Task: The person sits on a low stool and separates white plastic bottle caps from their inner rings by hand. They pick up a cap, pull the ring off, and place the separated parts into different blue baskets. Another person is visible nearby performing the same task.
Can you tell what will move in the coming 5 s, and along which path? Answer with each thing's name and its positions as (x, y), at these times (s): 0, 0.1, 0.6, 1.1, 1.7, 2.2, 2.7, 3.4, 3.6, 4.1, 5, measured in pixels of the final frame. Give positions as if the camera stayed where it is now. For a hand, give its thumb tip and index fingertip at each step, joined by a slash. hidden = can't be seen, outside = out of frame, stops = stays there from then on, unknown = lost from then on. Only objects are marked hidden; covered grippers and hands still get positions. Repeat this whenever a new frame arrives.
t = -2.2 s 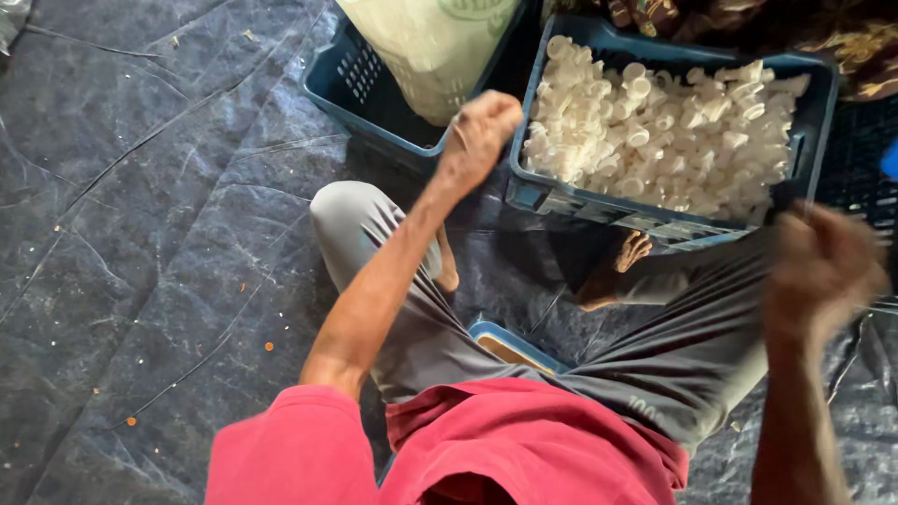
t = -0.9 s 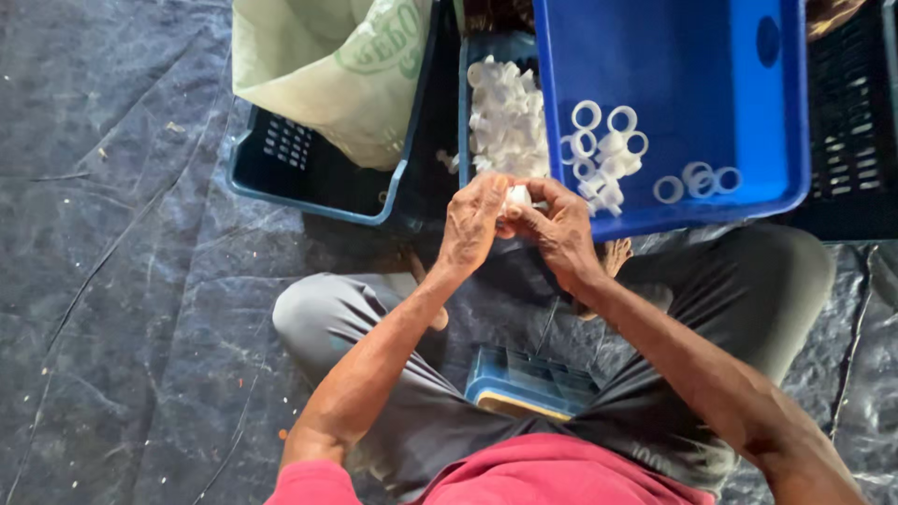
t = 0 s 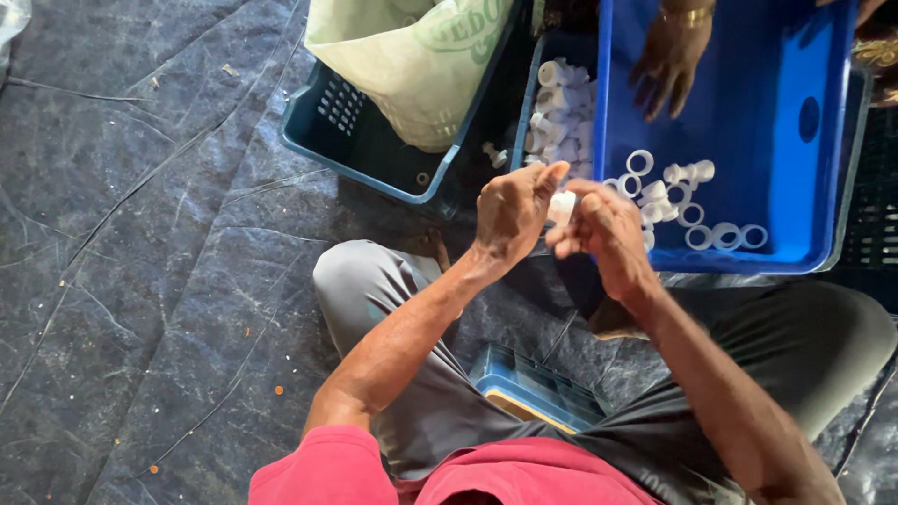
white plastic cap: (560, 209) (563, 209) (549, 214) (552, 206) (532, 202) (550, 191) (477, 159) (550, 205) (557, 185) (581, 208) (486, 129)
white plastic ring: hidden hidden hidden hidden hidden (749, 160) (733, 171) (712, 185) hidden hidden hidden
left hand: (563, 169)/(543, 193) (571, 173)/(544, 192) (554, 180)/(541, 185) (553, 167)/(541, 183) (530, 165)/(527, 207) (543, 159)/(560, 190) (446, 127)/(494, 162) (544, 181)/(554, 210) (541, 166)/(562, 159) (573, 216)/(570, 161) (484, 86)/(471, 106)
right hand: (582, 204)/(568, 190) (577, 197)/(555, 216) (554, 228)/(547, 199) (576, 214)/(566, 188) (563, 238)/(557, 211) (740, 164)/(751, 141) (741, 153)/(766, 110) (712, 172)/(713, 161) (629, 179)/(619, 166) (575, 217)/(570, 189) (605, 181)/(598, 172)

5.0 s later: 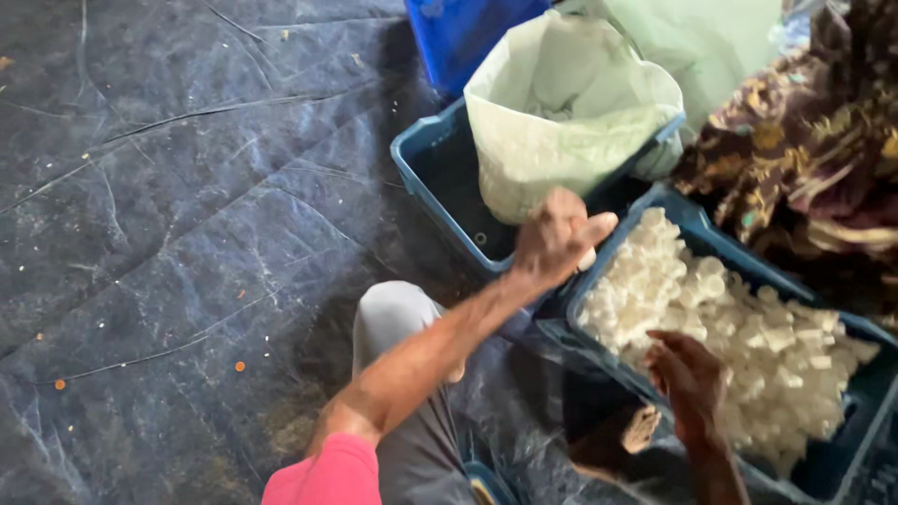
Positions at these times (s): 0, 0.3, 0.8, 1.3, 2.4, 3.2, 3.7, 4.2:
pale green woven sack: (565, 115) (571, 111) (573, 105) (563, 111) (706, 229) stops
white plastic cap: (585, 258) hidden hidden hidden outside hidden hidden hidden
white plastic ring: hidden hidden (649, 351) (600, 149) hidden hidden hidden hidden
white plastic cap: hidden hidden hidden hidden hidden hidden (681, 386) (659, 369)
left hand: (605, 225)/(579, 232) (555, 153)/(559, 96) (546, 234)/(548, 210) (543, 243)/(552, 213) (590, 305)/(587, 307) (618, 284)/(624, 294) (679, 385)/(693, 344) (663, 374)/(666, 339)
right hand: (659, 352)/(652, 339) (639, 352)/(636, 336) (646, 330)/(637, 316) (616, 150)/(647, 104) outside (645, 337)/(643, 315) (693, 382)/(666, 375) (684, 379)/(665, 358)

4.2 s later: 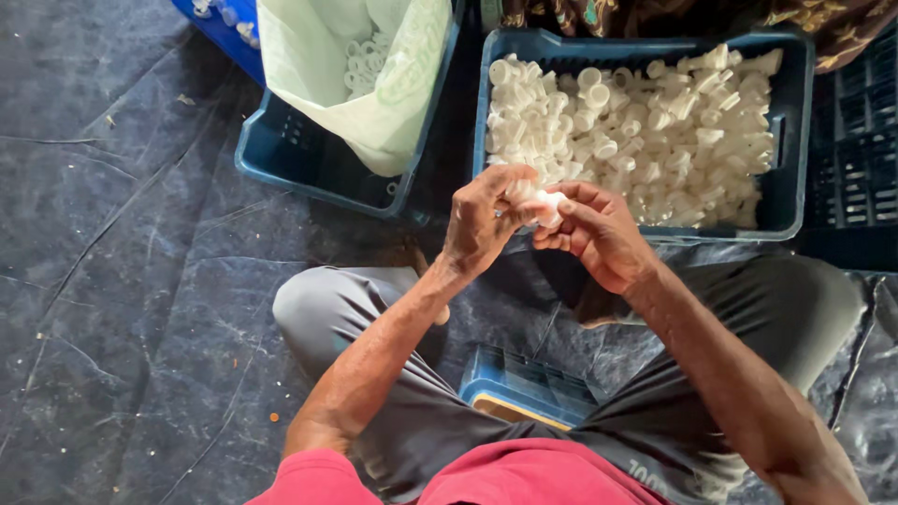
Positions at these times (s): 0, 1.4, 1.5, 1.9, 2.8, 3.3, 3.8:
left hand: (542, 208)/(529, 174) (532, 197)/(530, 182) (527, 190)/(529, 189) (548, 192)/(529, 202) (516, 159)/(515, 176) (520, 163)/(513, 186) (527, 170)/(521, 189)
right hand: (567, 199)/(548, 191) (554, 213)/(552, 172) (550, 213)/(549, 174) (574, 175)/(550, 191) (549, 196)/(548, 177) (560, 192)/(550, 180) (556, 191)/(538, 186)

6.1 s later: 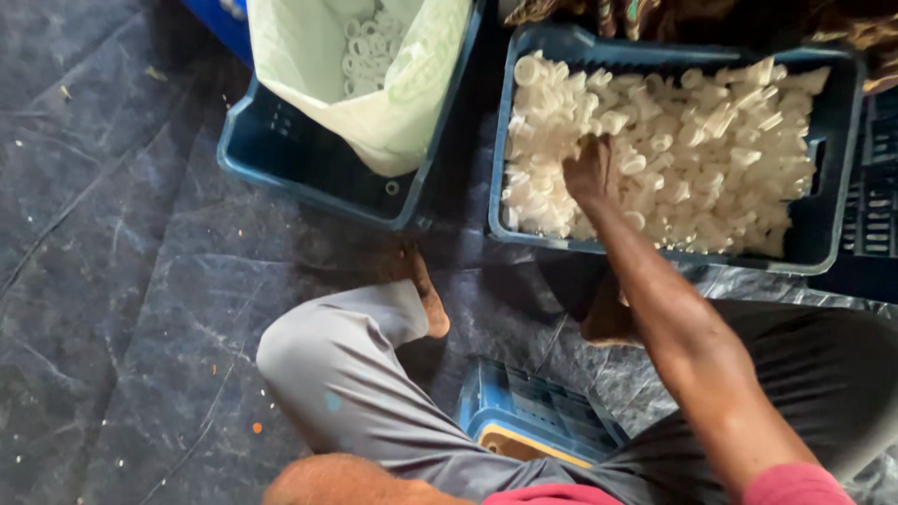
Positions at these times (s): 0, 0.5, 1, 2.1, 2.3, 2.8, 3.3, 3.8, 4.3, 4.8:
white plastic cap: hidden hidden hidden (578, 237) (577, 242) (573, 250) (571, 247) (545, 232) (537, 212) (554, 215)
white plastic ring: hidden hidden hidden hidden hidden hidden hidden (590, 244) (502, 42) hidden
right hand: (569, 146)/(585, 127) (566, 136)/(586, 103) (616, 163)/(634, 144) (580, 253)/(567, 215) (575, 267)/(581, 218) (579, 251)/(559, 232) (594, 238)/(566, 229) (578, 260)/(592, 220) (494, 64)/(498, 44) (574, 207)/(552, 202)

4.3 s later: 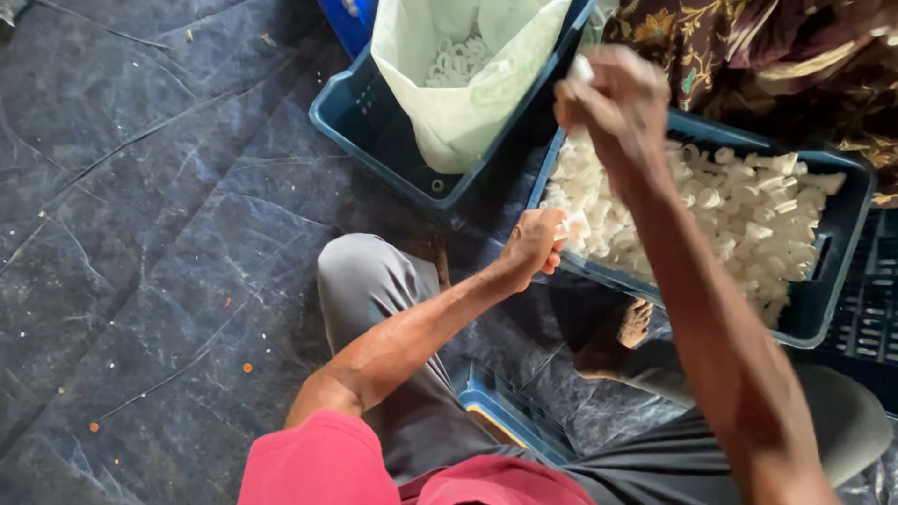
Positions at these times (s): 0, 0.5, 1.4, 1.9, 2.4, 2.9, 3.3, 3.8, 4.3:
white plastic cap: hidden hidden hidden hidden (650, 217) (607, 242) (603, 244) (598, 245) (603, 252)
left hand: (559, 213)/(561, 239) (567, 224)/(570, 209) (550, 180)/(558, 179) (551, 173)/(561, 177) (610, 211)/(602, 188) (606, 224)/(600, 229) (614, 211)/(606, 232) (607, 220)/(587, 239) (614, 230)/(583, 245)
right hand: (570, 82)/(575, 71) (601, 222)/(583, 217) (674, 242)/(669, 231) (616, 213)/(641, 197) (657, 233)/(670, 214) (623, 248)/(612, 225) (600, 266)/(616, 224) (608, 262)/(605, 236) (615, 245)/(592, 244)

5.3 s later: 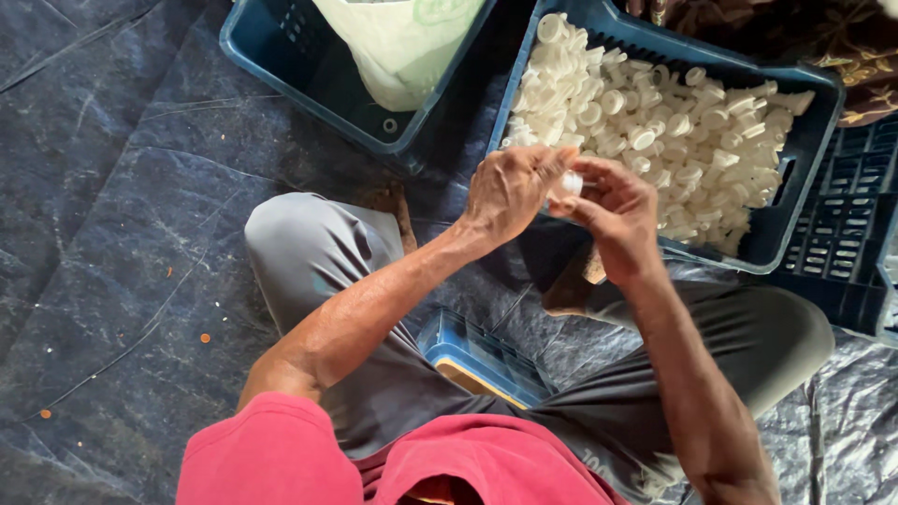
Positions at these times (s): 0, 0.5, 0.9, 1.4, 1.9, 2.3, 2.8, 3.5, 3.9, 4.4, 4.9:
white plastic cap: (565, 185) (539, 146) (553, 133) (876, 221) hidden hidden hidden hidden hidden hidden hidden
white plastic cap: hidden hidden hidden hidden hidden hidden hidden (655, 143) (642, 142) (585, 178) (571, 186)
left hand: (568, 153)/(548, 179) (524, 123)/(537, 155) (537, 130)/(549, 141) (555, 175)/(556, 159) (512, 107)/(523, 110) (502, 98)/(515, 104) (550, 133)/(554, 138) (547, 129)/(548, 133) (582, 170)/(588, 129) (583, 142)/(567, 157) (568, 144)/(553, 165)
right hand: (568, 193)/(569, 169) outside (582, 69)/(579, 61) (878, 229)/(892, 210) (648, 157)/(659, 141) (623, 140)/(645, 128) (653, 151)/(677, 122) (635, 146)/(652, 120) (631, 166)/(658, 132) (578, 193)/(584, 158) (576, 183)/(563, 176)

